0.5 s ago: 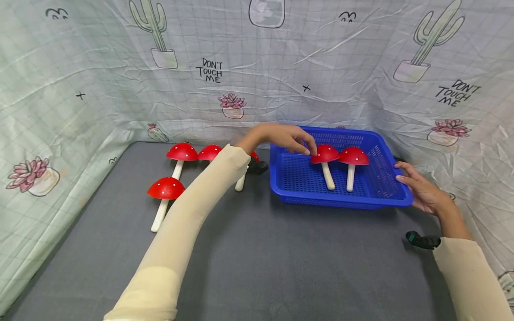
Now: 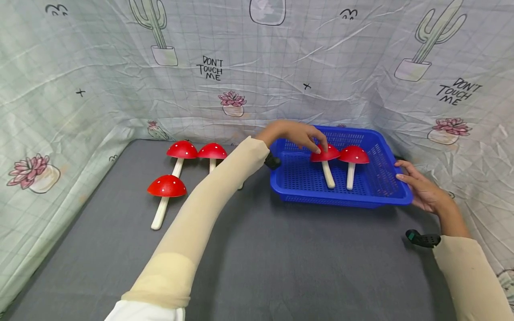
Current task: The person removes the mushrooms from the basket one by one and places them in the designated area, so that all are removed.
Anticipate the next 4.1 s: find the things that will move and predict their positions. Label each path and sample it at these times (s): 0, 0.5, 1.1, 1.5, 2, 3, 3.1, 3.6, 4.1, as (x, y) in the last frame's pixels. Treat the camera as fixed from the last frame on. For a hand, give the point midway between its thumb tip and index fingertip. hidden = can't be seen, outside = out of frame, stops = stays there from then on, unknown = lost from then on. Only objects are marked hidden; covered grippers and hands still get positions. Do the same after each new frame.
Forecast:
red-capped toy mushroom: (324, 160) (324, 160) (326, 160) (327, 163) (329, 168) (332, 168) (332, 166) (323, 151) (307, 152)
left hand: (322, 153) (327, 148) (330, 156) (329, 158) (334, 163) (338, 162) (338, 160) (330, 144) (313, 145)

